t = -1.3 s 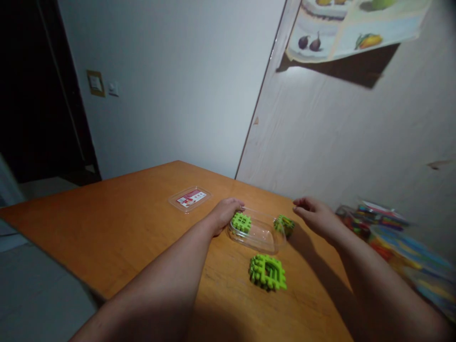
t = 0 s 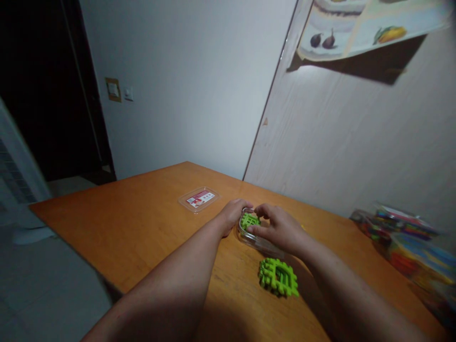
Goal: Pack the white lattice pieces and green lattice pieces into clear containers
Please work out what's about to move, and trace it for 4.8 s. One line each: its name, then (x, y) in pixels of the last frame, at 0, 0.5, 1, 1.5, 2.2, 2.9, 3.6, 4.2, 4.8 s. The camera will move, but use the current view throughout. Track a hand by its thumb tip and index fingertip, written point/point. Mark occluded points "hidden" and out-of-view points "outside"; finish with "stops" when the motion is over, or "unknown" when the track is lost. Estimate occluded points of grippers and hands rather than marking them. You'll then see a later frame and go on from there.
yellow lattice piece: hidden hidden (302, 226) (306, 217) (274, 238) (280, 242) stops
green lattice piece: hidden hidden hidden (295, 230) (293, 228) (291, 227) (282, 234) (276, 244) (276, 244)
right hand: (251, 227)/(256, 217) (282, 213)/(281, 210) (303, 230)/(298, 220) (301, 225)/(298, 214) (278, 241)/(275, 231) (296, 233)/(293, 222) (281, 242)/(272, 221) (300, 230)/(294, 220) (295, 227)/(291, 214)

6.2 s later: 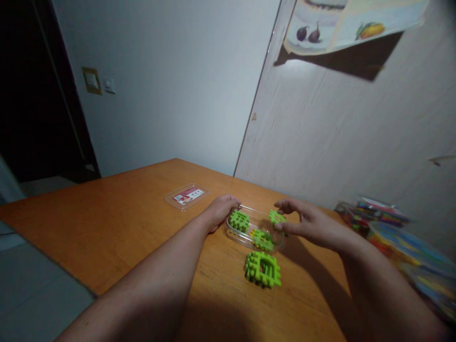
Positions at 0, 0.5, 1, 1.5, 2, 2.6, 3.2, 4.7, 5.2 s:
green lattice piece: (277, 218) (265, 236) (265, 236) hidden hidden hidden hidden hidden hidden
green lattice piece: hidden (281, 227) (281, 226) (269, 232) (266, 235) (259, 235) (258, 238) (258, 238) hidden
green lattice frame: (264, 267) (264, 267) (264, 267) (264, 267) (264, 267) (264, 267) (264, 267) (269, 229) (261, 236)
right hand: (279, 224)/(276, 209) (285, 216)/(283, 214) (280, 230)/(279, 222) (275, 234)/(270, 218) (282, 234)/(275, 230) (269, 239)/(264, 227) (263, 227)/(258, 223) (268, 235)/(270, 226) (272, 276)/(274, 265)

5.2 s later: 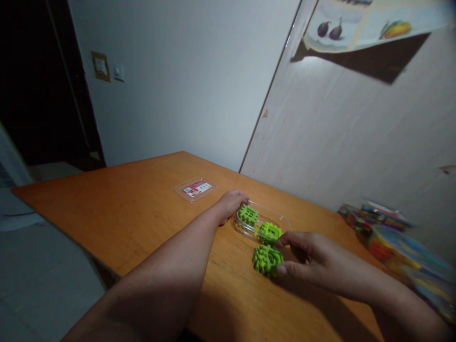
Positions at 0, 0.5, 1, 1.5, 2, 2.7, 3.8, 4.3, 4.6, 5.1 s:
green lattice frame: (269, 258) (273, 258) (270, 230) (269, 230) (269, 230) (269, 230) hidden hidden hidden hidden
lime green lattice frame: hidden hidden (269, 260) (268, 259) (283, 231) (279, 226) (270, 229) (271, 231) stops
right hand: (280, 267)/(282, 258) (281, 271)/(281, 256) (277, 231)/(280, 222) (276, 277)/(276, 260) (284, 245)/(283, 232) (281, 236)/(282, 225) (277, 233)/(273, 227) (277, 225)/(274, 220) (280, 214)/(276, 217) (287, 203)/(284, 217)

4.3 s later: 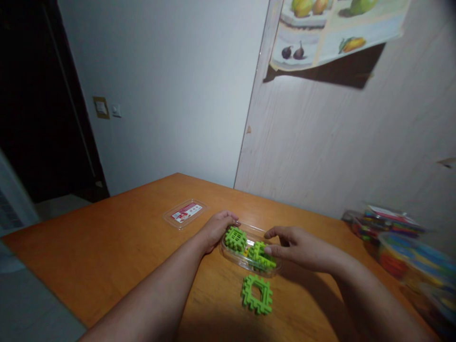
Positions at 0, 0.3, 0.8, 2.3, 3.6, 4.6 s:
right hand: (266, 248)/(265, 240) (267, 235)/(268, 237) (270, 224)/(273, 237) (238, 226)/(249, 236) (236, 222)/(238, 232) (267, 246)/(269, 252)

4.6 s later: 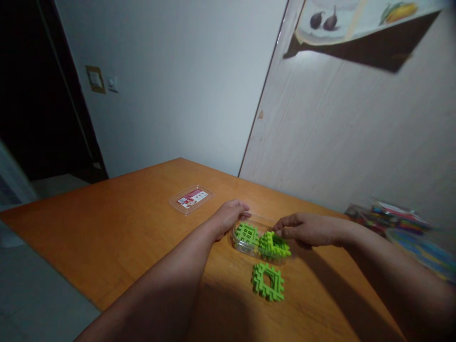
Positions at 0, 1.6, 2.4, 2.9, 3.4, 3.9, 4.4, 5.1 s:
clear plastic container: (263, 241) (266, 218) (265, 220) (266, 226) (262, 226) (265, 228) stops
green lattice piece: (247, 233) (247, 233) (247, 233) (247, 233) (256, 229) (265, 226) (272, 223) (272, 223)
left hand: (247, 212)/(249, 211) (245, 201)/(243, 209) (249, 212)/(249, 209) stops
right hand: (278, 237)/(277, 243) (280, 220)/(283, 214) (280, 239)/(275, 233) (274, 222)/(271, 198) (261, 233)/(250, 193) (264, 232)/(254, 192) (276, 240)/(260, 200) (275, 240)/(260, 202)

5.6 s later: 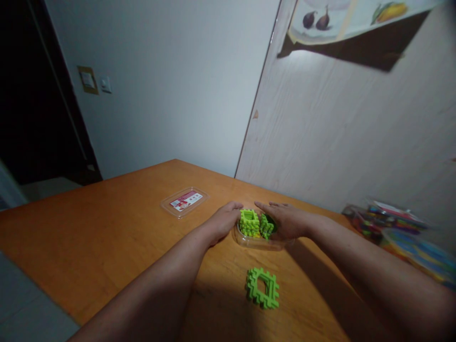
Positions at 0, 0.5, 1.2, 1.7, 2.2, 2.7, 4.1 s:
green lattice frame: (263, 286) (263, 286) (263, 286) (263, 286) (263, 285) (264, 291) (286, 242)
left hand: (245, 216)/(247, 209) (244, 217)/(246, 208) (245, 217)/(247, 210) (245, 219)/(247, 214) (248, 221)/(249, 217) stops
right hand: (272, 239)/(257, 204) (270, 238)/(257, 204) (290, 225)/(282, 222) (280, 289)/(288, 293) (267, 307)/(272, 286) (268, 312)/(273, 299) (287, 253)/(282, 239)

